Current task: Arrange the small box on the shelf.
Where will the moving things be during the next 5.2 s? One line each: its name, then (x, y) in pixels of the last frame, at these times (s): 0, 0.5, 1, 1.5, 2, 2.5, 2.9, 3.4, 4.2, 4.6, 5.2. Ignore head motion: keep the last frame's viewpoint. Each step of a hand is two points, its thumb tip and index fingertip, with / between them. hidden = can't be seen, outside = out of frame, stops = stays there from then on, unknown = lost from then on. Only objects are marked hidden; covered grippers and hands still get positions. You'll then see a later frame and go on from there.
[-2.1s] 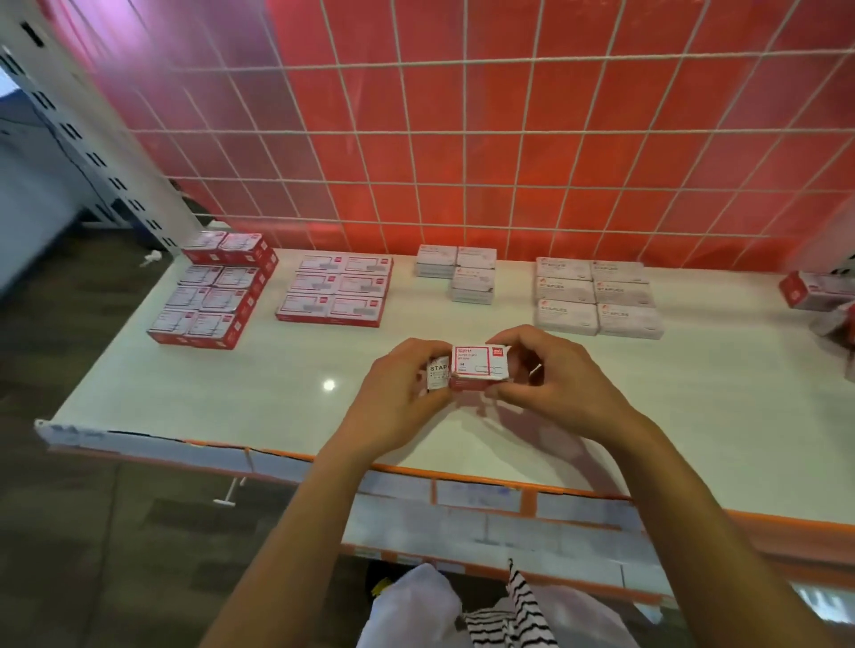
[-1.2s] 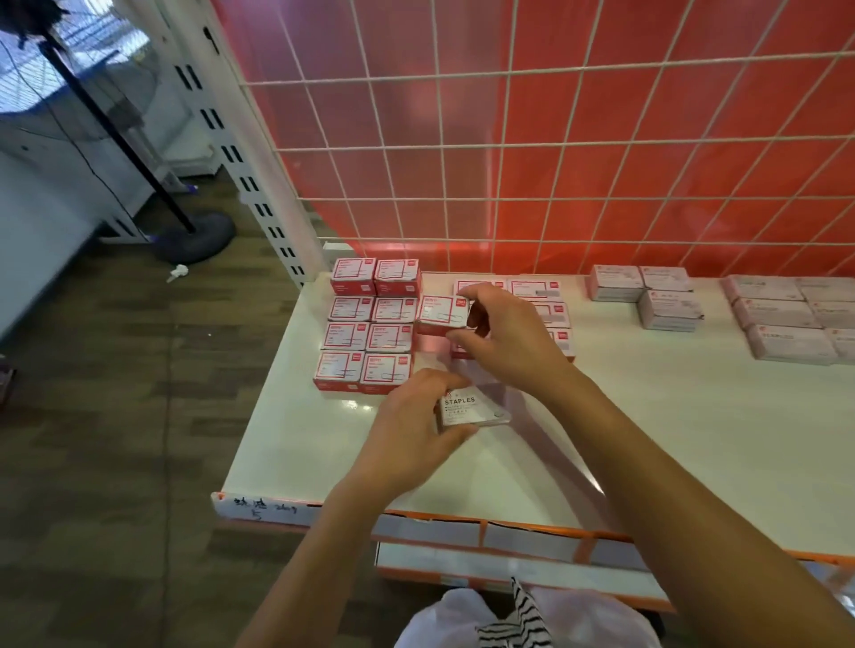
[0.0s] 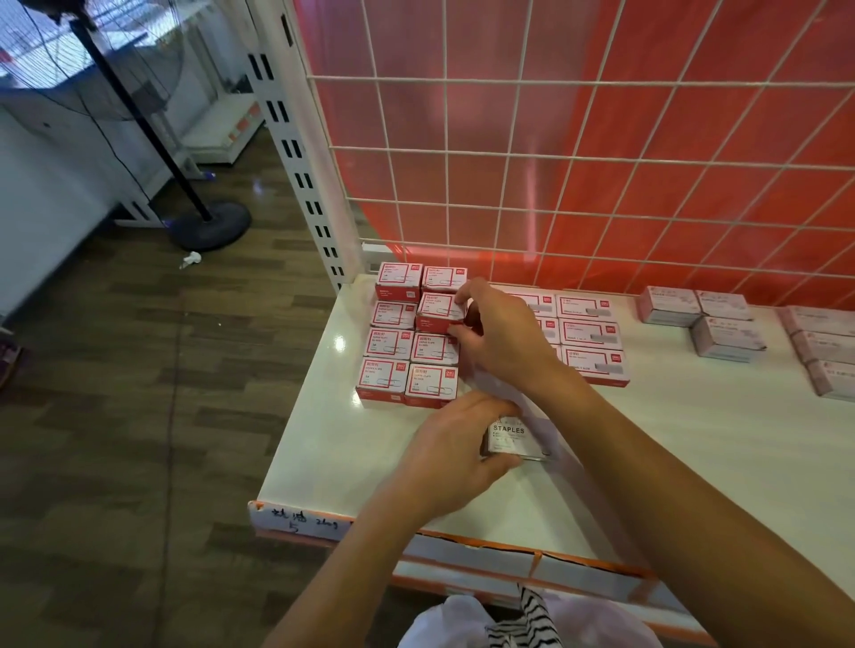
flat white staples box: (514, 438) (526, 432) (564, 411) (681, 422) (803, 428) (846, 432) (853, 442) outside (835, 411) (817, 409) (793, 405)
left hand: (524, 451)/(522, 404) (536, 448)/(530, 397) (575, 432)/(562, 378) (700, 443)/(675, 381) (820, 414)/(809, 411) outside outside outside outside outside/(832, 382) outside
right hand: (450, 325)/(457, 300) (502, 322)/(491, 306) (607, 393)/(593, 376) (745, 448)/(743, 395) outside outside outside outside outside outside outside

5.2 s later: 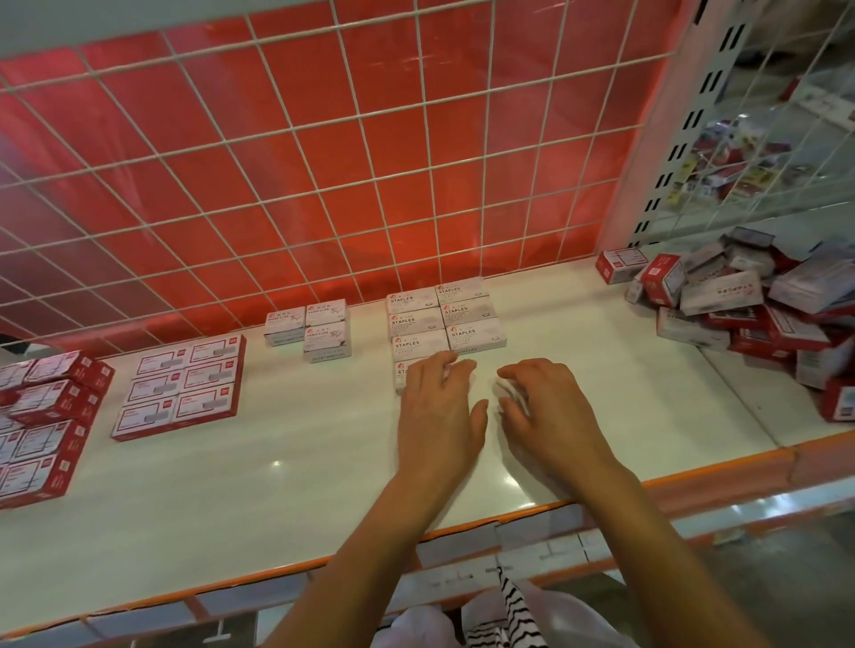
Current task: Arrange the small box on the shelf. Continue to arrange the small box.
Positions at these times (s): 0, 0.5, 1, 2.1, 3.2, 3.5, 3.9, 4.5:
flat white staples box: (720, 293) (720, 293) (720, 293) (682, 327) (448, 376) (384, 393) (309, 417) (277, 441)
small thick white box: (812, 283) (812, 283) (812, 283) (748, 299) (510, 339) (426, 364) (350, 387) (279, 345)
left hand: (482, 404)/(467, 365) (556, 399)/(550, 357) (668, 350)/(667, 307) (686, 341)/(689, 303) (461, 390)/(446, 345) (390, 405)/(378, 362) (317, 427)/(304, 385) (274, 455)/(268, 414)
right hand: (501, 392)/(497, 365) (576, 386)/(571, 358) (719, 333)/(725, 312) (734, 314)/(786, 261) (497, 361)/(513, 324) (426, 379)/(429, 345) (354, 406)/(357, 359) (286, 361)/(290, 322)

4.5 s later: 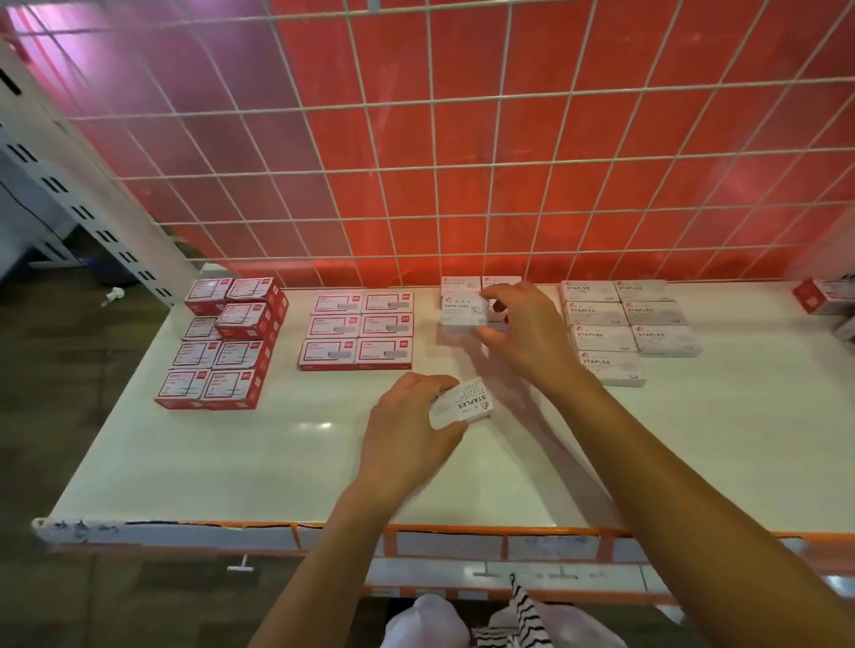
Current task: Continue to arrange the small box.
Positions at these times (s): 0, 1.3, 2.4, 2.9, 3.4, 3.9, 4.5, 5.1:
flat white staples box: (461, 404) (446, 376) (539, 374) (624, 376) (688, 374) (671, 368) stops
left hand: (465, 417)/(459, 375) (458, 379)/(432, 347) (519, 387)/(515, 346) (607, 386)/(599, 342) (630, 390)/(623, 356) (597, 376)/(590, 346) (606, 374)/(586, 346) (625, 375)/(602, 325)
right hand: (475, 327)/(480, 290) (482, 376)/(475, 354) (559, 400)/(556, 342) (634, 401)/(634, 341) (698, 389)/(699, 343) (688, 380)/(686, 342) (684, 383)/(687, 340) (672, 386)/(671, 318)

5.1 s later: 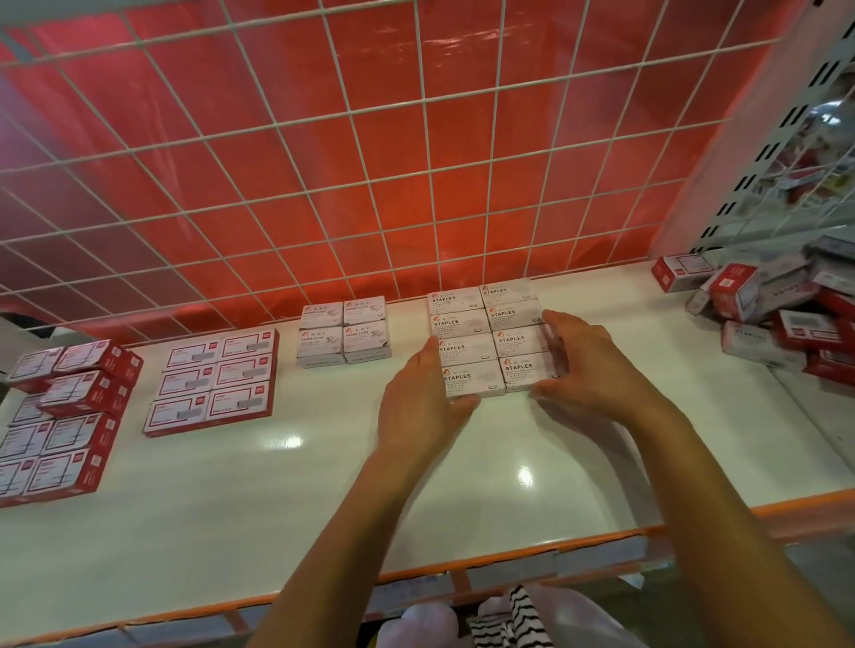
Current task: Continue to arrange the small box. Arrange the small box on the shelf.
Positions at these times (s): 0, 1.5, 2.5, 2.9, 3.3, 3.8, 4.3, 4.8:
flat red and white box: (807, 329) (807, 329) (807, 329) (807, 329) (807, 329) (807, 329) (847, 349) (804, 346)
left hand: (483, 388)/(458, 338) (330, 372)/(334, 321) (414, 387)/(385, 313) (466, 406)/(468, 340) (576, 418)/(597, 360) (813, 384)/(791, 324) outside outside/(844, 339)
right hand: (529, 391)/(522, 321) (385, 374)/(370, 316) (412, 391)/(403, 310) (479, 417)/(477, 339) (601, 430)/(605, 368) (835, 367)/(831, 331) outside outside

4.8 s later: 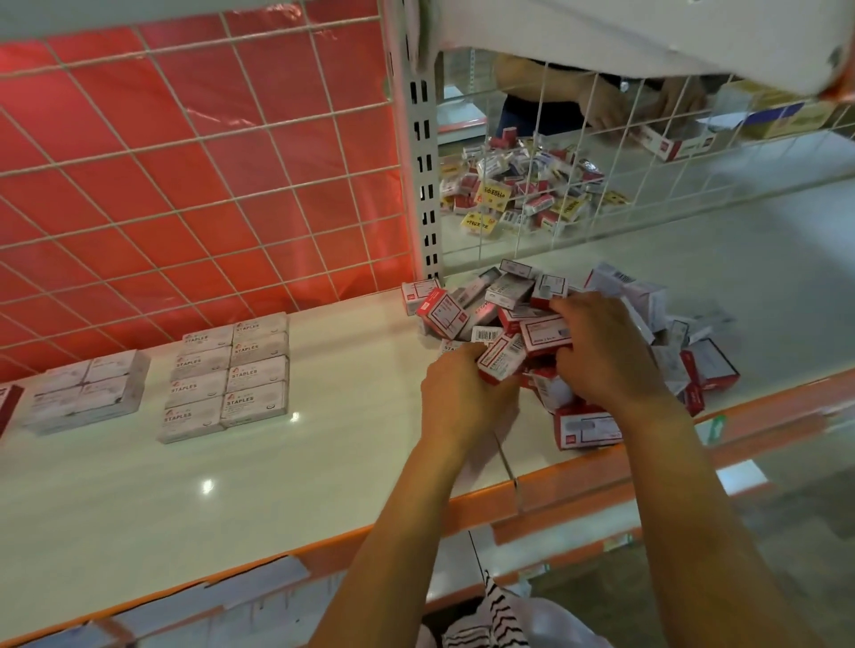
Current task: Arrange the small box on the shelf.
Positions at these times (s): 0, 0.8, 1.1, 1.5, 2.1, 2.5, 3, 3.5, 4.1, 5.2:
flat red and white box: (501, 357) (380, 386) (290, 425) (83, 535) outside outside outside outside outside outside
flat red and white box: (548, 333) (442, 365) (353, 404) (153, 519) outside outside outside outside outside outside
left hand: (520, 369)/(505, 350) (372, 424)/(361, 377) (268, 476)/(252, 429) (25, 607)/(2, 559) outside outside outside outside outside outside
right hand: (560, 344)/(552, 302) (445, 381)/(432, 337) (359, 423)/(350, 370) (179, 530)/(180, 466) (14, 600)/(19, 535) (13, 538)/(20, 483) outside outside outside outside

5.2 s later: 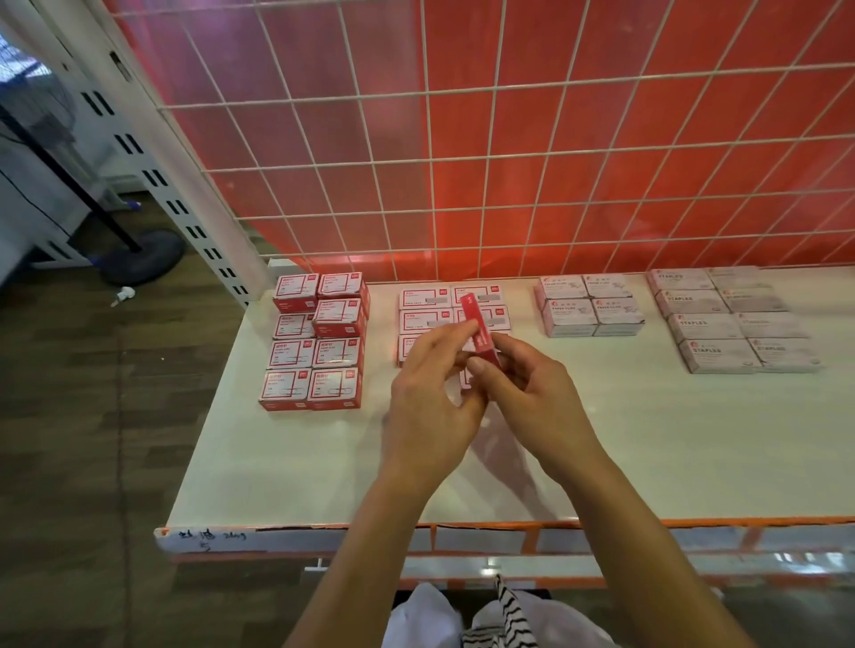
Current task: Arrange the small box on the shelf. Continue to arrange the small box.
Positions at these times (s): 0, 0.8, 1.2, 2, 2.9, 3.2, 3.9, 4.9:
flat red and white box: (478, 329) (475, 330) (453, 343) (431, 378) stops
flat red and white box: (468, 382) (468, 382) (468, 382) (488, 375) stops
left hand: (483, 377)/(472, 315) (453, 343)/(450, 339) (466, 357)/(443, 321) (424, 387)/(422, 345) (425, 384)/(422, 343) (442, 379)/(431, 346) (630, 418)/(620, 371) outside
right hand: (467, 356)/(468, 327) (490, 341)/(467, 326) (447, 382)/(440, 346) (490, 392)/(498, 357) (494, 390)/(499, 353) (496, 390)/(506, 347) (632, 432)/(636, 386) outside

